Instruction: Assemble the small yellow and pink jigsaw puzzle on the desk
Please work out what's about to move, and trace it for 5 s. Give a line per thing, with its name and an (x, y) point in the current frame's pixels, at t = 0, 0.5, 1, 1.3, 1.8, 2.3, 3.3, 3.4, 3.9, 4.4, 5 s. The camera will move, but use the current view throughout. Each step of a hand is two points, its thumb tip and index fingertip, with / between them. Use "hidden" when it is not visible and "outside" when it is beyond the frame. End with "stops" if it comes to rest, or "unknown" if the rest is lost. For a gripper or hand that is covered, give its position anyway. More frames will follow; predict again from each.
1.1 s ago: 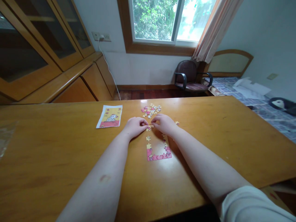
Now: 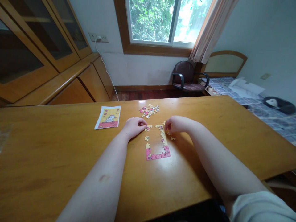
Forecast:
yellow jigsaw piece: (169, 133) (169, 133) (151, 127) stops
right hand: (172, 133)/(167, 132) (173, 135)/(170, 135) (155, 125)/(154, 124) (154, 126)/(153, 126) (155, 124)/(154, 122) (155, 127)/(154, 127) (156, 127)/(156, 127) (156, 127)/(156, 127) (170, 123)/(169, 122) (176, 136)/(177, 135) (176, 125)/(177, 125)

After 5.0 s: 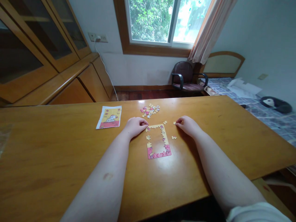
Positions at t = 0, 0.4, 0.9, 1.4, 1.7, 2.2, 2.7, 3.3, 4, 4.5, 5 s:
yellow jigsaw piece: (175, 123) (174, 126) (175, 130) (163, 126) (149, 130) stops
yellow jigsaw piece: (174, 138) (174, 138) (174, 138) (174, 138) hidden hidden hidden hidden (173, 136) (162, 127) (149, 132)
right hand: (176, 124)/(177, 125) (176, 128)/(177, 128) (174, 132)/(176, 131) (164, 127)/(163, 125) (152, 131)/(150, 130) (149, 131)/(149, 131) (150, 134)/(148, 134) (162, 131)/(161, 131) (176, 140)/(174, 139) (164, 130)/(162, 130) (151, 132)/(149, 132)

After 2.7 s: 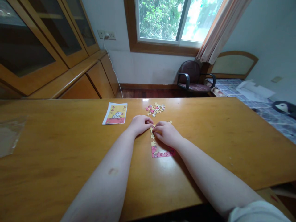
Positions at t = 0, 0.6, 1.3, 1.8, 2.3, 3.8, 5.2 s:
yellow jigsaw piece: hidden hidden (177, 137) (167, 127) (153, 130) stops
right hand: (155, 132)/(152, 133) (167, 130)/(165, 130) (180, 141)/(179, 140) (169, 129)/(166, 129) (156, 131)/(154, 130) (155, 133)/(151, 133) (154, 134)/(152, 133)

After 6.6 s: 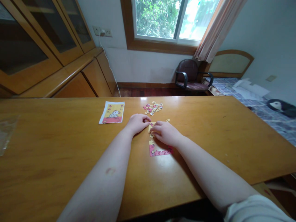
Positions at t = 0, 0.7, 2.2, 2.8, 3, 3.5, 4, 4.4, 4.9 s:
right hand: (155, 133)/(150, 133) (156, 137)/(155, 135) (152, 135)/(151, 134) (152, 135)/(150, 135) (151, 135)/(150, 134) (152, 134)/(150, 135) (171, 118)/(169, 116) (169, 119)/(167, 118) (169, 122)/(171, 123)

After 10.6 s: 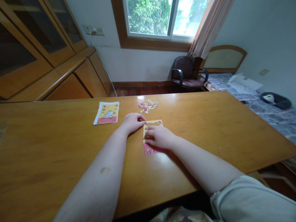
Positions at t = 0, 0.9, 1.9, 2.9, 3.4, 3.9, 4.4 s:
left hand: (144, 122)/(145, 123) (144, 123)/(144, 123) (135, 114)/(140, 113) (136, 143)/(146, 138) (137, 143)/(146, 138) (142, 141)/(145, 131) (144, 143)/(145, 133)
right hand: (146, 141)/(145, 139) (145, 141)/(145, 138) (152, 158)/(148, 141) (150, 161)/(148, 143) (149, 161)/(149, 145) (148, 151)/(149, 140) (149, 150)/(150, 140)

